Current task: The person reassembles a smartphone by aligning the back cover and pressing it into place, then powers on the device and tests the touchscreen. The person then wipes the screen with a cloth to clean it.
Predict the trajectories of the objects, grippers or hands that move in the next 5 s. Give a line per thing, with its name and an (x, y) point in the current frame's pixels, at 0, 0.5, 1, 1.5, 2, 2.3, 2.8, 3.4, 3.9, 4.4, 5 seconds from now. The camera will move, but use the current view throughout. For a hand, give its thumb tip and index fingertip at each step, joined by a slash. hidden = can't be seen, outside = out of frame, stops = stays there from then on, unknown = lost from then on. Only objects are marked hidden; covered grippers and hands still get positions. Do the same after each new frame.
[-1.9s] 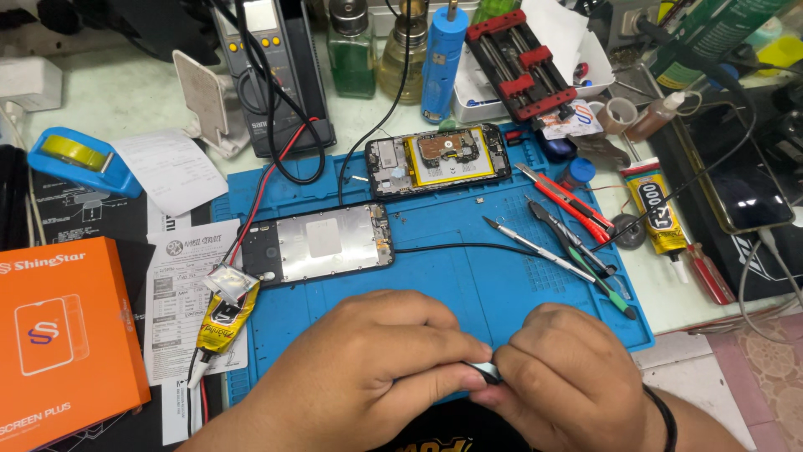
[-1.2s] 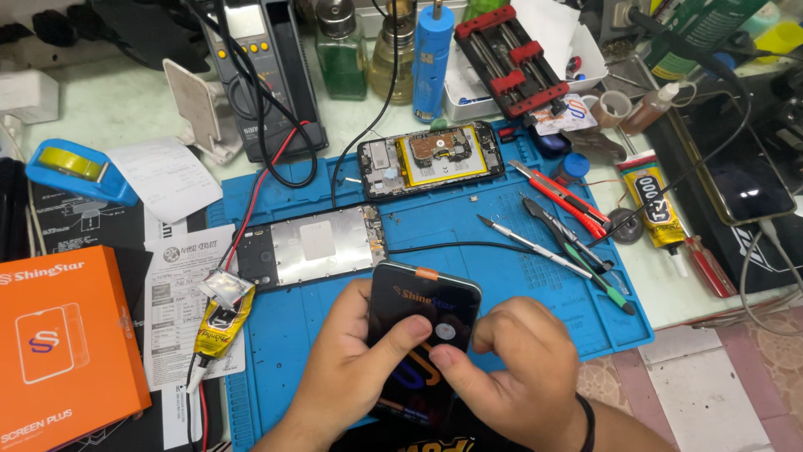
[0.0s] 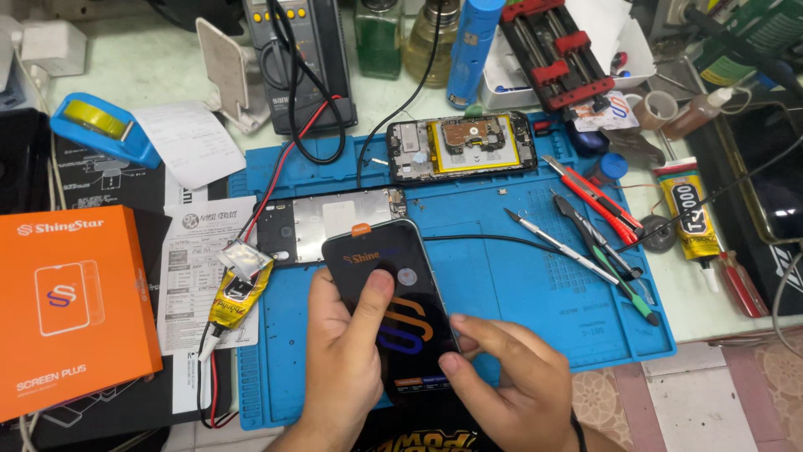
black-screen vivo smartphone: (397, 314) (413, 312) (426, 307) (427, 308) (418, 301) (419, 299) (419, 302) (409, 300) stops
clear screen film with ShingStar logo: (399, 320) (416, 320) (428, 315) (428, 316) (422, 310) (421, 308) (421, 310) (411, 307) stops
left hand: (376, 281)/(372, 267) (398, 290)/(392, 268) (411, 301)/(400, 257) (410, 301)/(401, 256) (405, 284)/(397, 243) (404, 281)/(392, 239) (405, 285)/(392, 242) (364, 281)/(384, 242) (366, 282)/(380, 244) stops
right hand: (443, 360)/(458, 312) (468, 361)/(477, 316) (479, 349)/(489, 306) (471, 349)/(475, 308) (474, 346)/(480, 299) (489, 342)/(480, 298) (489, 346)/(483, 303) (441, 353)/(450, 294) (426, 378)/(432, 311) (416, 387)/(424, 315) (417, 385)/(425, 315)

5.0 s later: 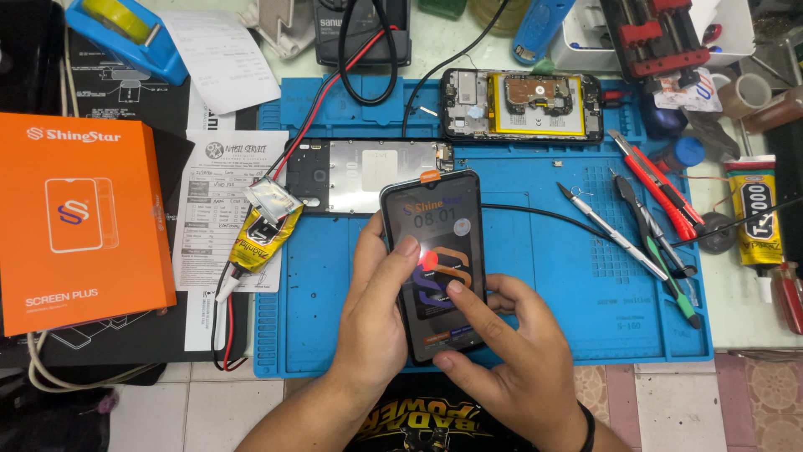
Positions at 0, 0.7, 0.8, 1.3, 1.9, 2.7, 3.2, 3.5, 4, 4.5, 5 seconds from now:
black-screen vivo smartphone: (437, 267) (435, 275) (429, 282) (415, 292) (531, 346) (518, 348) (497, 334) (479, 311) (439, 322) (412, 295) (437, 318)
clear screen film with ShingStar logo: (438, 274) (437, 281) (433, 289) (419, 295) hidden hidden hidden hidden (444, 339) (420, 306) (442, 326)
left hand: (401, 245)/(411, 204) (448, 270)/(417, 210) (457, 284)/(419, 217) (418, 276)/(384, 219) (500, 358)/(500, 312) (475, 333)/(492, 308) (519, 353)/(525, 321) (497, 342)/(499, 292) (466, 291)/(452, 264) (405, 234)/(409, 225) (446, 253)/(446, 238)
right hand: (437, 356)/(457, 286) (476, 331)/(489, 276) (468, 339)/(480, 309) (449, 355)/(472, 325) (546, 380)/(573, 332) (534, 382)/(547, 334) (521, 351)/(536, 324) (513, 332)/(533, 311) (486, 309)/(520, 325) (448, 354)/(504, 360) (461, 308)/(509, 323)

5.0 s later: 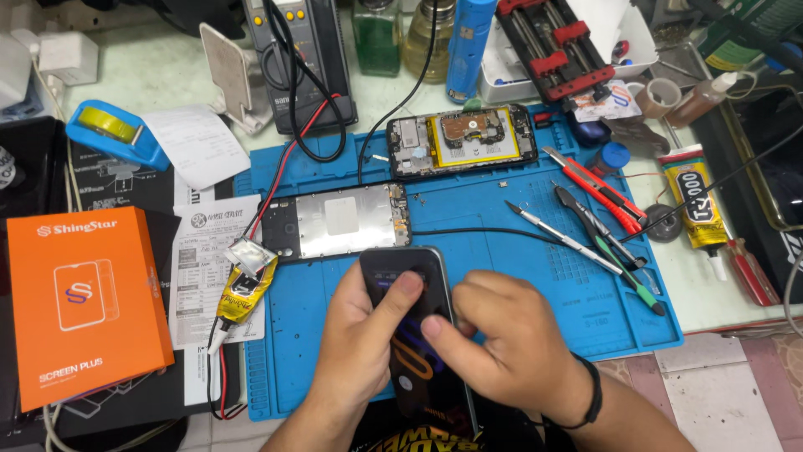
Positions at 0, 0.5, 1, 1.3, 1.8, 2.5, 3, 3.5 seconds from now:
black-screen vivo smartphone: (418, 342) (386, 281) (446, 320) (475, 338) (429, 312) (439, 330) (449, 323) (426, 302)
clear screen film with ShingStar logo: (415, 347) (394, 291) (447, 330) (475, 341) (438, 315) (455, 332) (492, 320) (773, 249)
left hand: (411, 279)/(413, 266) (359, 253)/(350, 223) (400, 351)/(396, 321) (457, 366)/(459, 323) (419, 331)/(386, 287) (412, 373)/(335, 303) (418, 373)/(399, 333) (348, 347)/(349, 338)
right hand: (428, 327)/(474, 334) (451, 341)/(472, 341) (517, 305)/(532, 259) (487, 296)/(508, 243) (476, 337)/(465, 313) (413, 325)/(380, 309) (491, 345)/(475, 334) outside

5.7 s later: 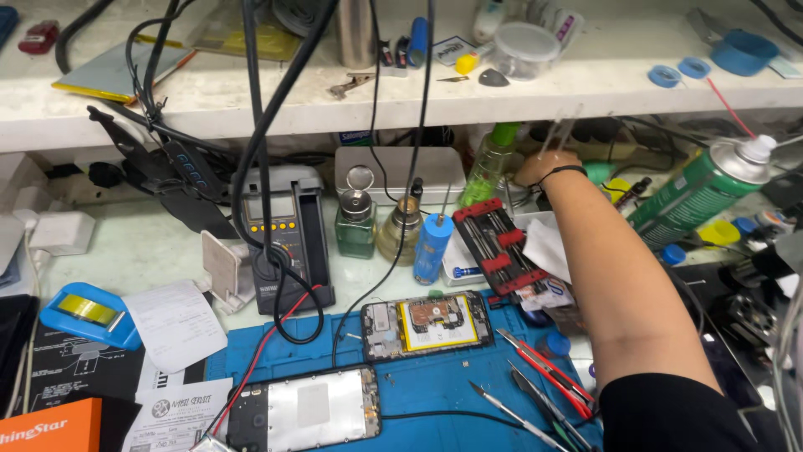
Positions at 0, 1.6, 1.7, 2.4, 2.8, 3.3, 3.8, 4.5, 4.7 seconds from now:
crumpled white cleaning tissue: hidden (536, 174) (533, 170) outside outside (399, 275) (373, 178) (380, 194) (380, 196)
right hand: (497, 173)/(521, 168) (531, 163)/(541, 157) (535, 160)/(547, 157) outside/(531, 451) outside (417, 266)/(410, 250) (375, 192)/(368, 184) (396, 206)/(372, 189) (385, 211)/(372, 192)

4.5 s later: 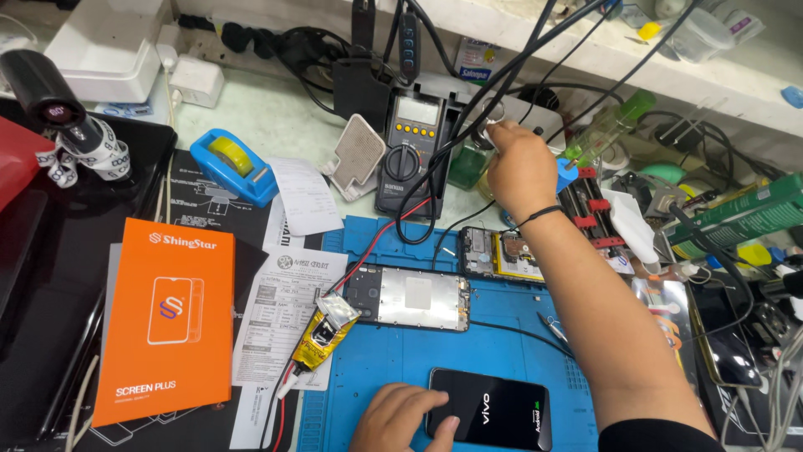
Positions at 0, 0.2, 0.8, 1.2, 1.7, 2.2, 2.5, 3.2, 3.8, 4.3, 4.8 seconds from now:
crumpled white cleaning tissue: (491, 132) (490, 134) (535, 176) (598, 360) outside (544, 438) outside (544, 413) (544, 418) (537, 393) (501, 389)
left hand: (452, 423)/(440, 397) (453, 428)/(438, 386) (449, 426)/(435, 387) outside outside/(512, 442) outside outside outside outside outside outside
right hand: (501, 147)/(484, 125) (490, 149)/(484, 128) (554, 167)/(538, 153) (618, 375)/(600, 349) outside outside/(538, 440) (542, 451)/(546, 435) (534, 449)/(538, 416) outside/(536, 419) (535, 438)/(531, 405) (515, 427)/(497, 401)

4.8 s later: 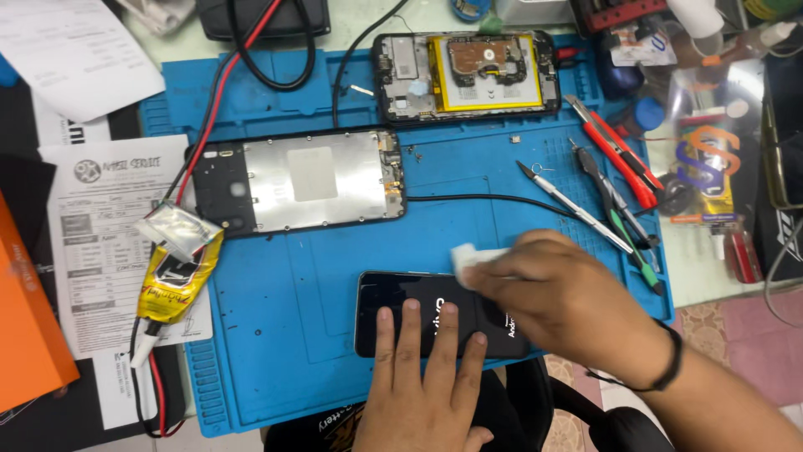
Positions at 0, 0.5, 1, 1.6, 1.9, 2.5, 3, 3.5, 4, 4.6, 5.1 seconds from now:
crumpled white cleaning tissue: (473, 262) (512, 267) (375, 261) (423, 259) (380, 260) (449, 258) (522, 257) (387, 259) (374, 258) (453, 252) (422, 252)
left hand: (492, 443)/(475, 339) (497, 442)/(480, 341) (493, 432)/(474, 336) (503, 424)/(486, 334) (498, 421)/(482, 335) (498, 420)/(483, 335) (506, 425)/(486, 335) (497, 425)/(482, 330) (498, 424)/(482, 331) (500, 426)/(486, 333) (494, 423)/(476, 334)
right hand: (494, 301)/(466, 278) (538, 302)/(522, 287) (421, 294)/(397, 275) (446, 287)/(428, 273) (433, 293)/(407, 274) (499, 289)/(472, 271) (563, 295)/(528, 279) (454, 295)/(398, 270) (438, 287)/(388, 269) (503, 292)/(449, 265) (483, 303)/(425, 267)

